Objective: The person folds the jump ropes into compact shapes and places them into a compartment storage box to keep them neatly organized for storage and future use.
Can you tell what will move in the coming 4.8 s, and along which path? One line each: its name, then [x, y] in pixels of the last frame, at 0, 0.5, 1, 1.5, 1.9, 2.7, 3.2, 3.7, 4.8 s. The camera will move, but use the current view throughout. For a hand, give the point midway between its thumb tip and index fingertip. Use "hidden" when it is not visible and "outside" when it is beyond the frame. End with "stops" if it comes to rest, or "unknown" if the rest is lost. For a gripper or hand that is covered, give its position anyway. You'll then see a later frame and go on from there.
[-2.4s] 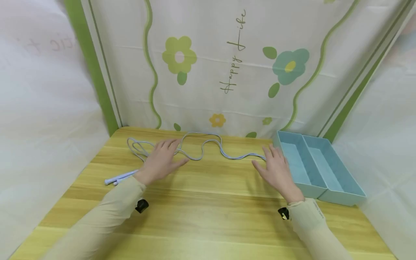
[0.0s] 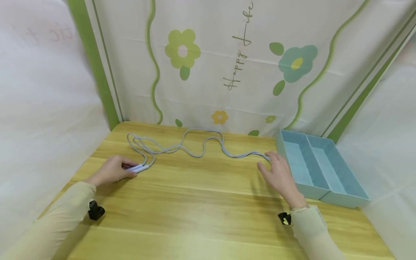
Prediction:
light blue jump rope: [181, 147] [181, 147] [181, 148] [182, 150] [190, 153] [201, 155] [210, 151] [210, 149] [215, 148]
left hand: [136, 171] [137, 171] [138, 169] [145, 163] [159, 161] [190, 160] [205, 155] [206, 151] [207, 159]
right hand: [263, 159] [263, 160] [261, 161] [259, 162] [253, 162] [225, 152] [212, 149] [210, 152] [237, 139]

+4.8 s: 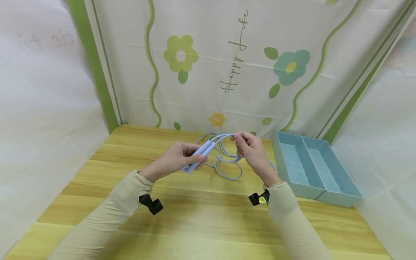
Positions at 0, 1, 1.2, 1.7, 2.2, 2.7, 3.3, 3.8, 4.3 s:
left hand: [205, 158] [200, 159] [200, 158] [191, 142] [200, 140] [210, 143] [216, 142] [216, 140] [219, 142]
right hand: [234, 139] [232, 143] [231, 145] [234, 151] [228, 152] [221, 147] stops

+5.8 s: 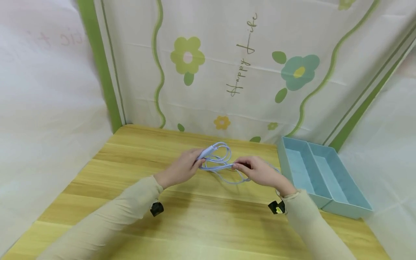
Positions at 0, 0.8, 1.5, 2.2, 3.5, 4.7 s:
light blue jump rope: [218, 160] [222, 169] [225, 178] [219, 163] [219, 159] [223, 165]
left hand: [206, 158] [219, 173] [226, 181] [215, 158] [218, 160] [223, 166]
right hand: [234, 171] [230, 166] [230, 167] [229, 172] [223, 165] [220, 157]

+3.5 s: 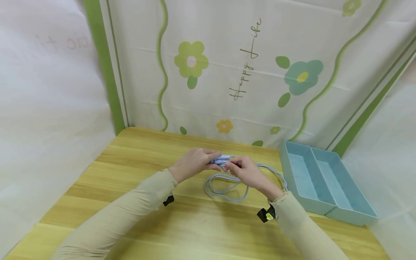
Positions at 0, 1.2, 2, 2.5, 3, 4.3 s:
light blue jump rope: [222, 163] [226, 169] [228, 169] [228, 170] [228, 169] [218, 155]
left hand: [221, 164] [226, 171] [223, 171] [226, 169] [228, 169] [214, 154]
right hand: [226, 169] [223, 161] [230, 159] [229, 159] [230, 159] [224, 171]

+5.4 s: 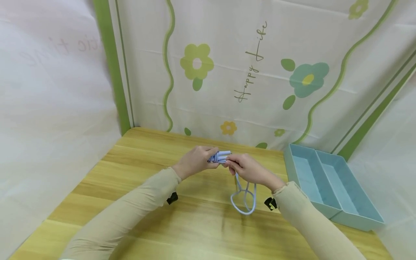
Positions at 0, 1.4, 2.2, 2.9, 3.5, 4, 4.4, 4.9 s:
light blue jump rope: [222, 159] [226, 170] [229, 174] [231, 175] [223, 157] [219, 150] [219, 146] [220, 152]
left hand: [218, 161] [220, 173] [225, 175] [224, 176] [218, 159] [215, 149] [217, 143] [218, 152]

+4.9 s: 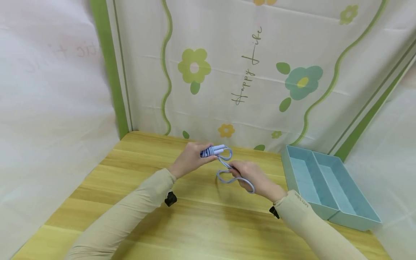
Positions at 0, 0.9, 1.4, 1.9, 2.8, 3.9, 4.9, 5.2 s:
light blue jump rope: [218, 154] [219, 161] [215, 155] [217, 161] [221, 168] [220, 165] [222, 169] [222, 170]
left hand: [216, 153] [215, 161] [209, 154] [211, 161] [217, 168] [218, 168] [219, 174] [219, 175]
right hand: [229, 171] [229, 170] [231, 169] [235, 164] [235, 166] [233, 161] [229, 164] [230, 166]

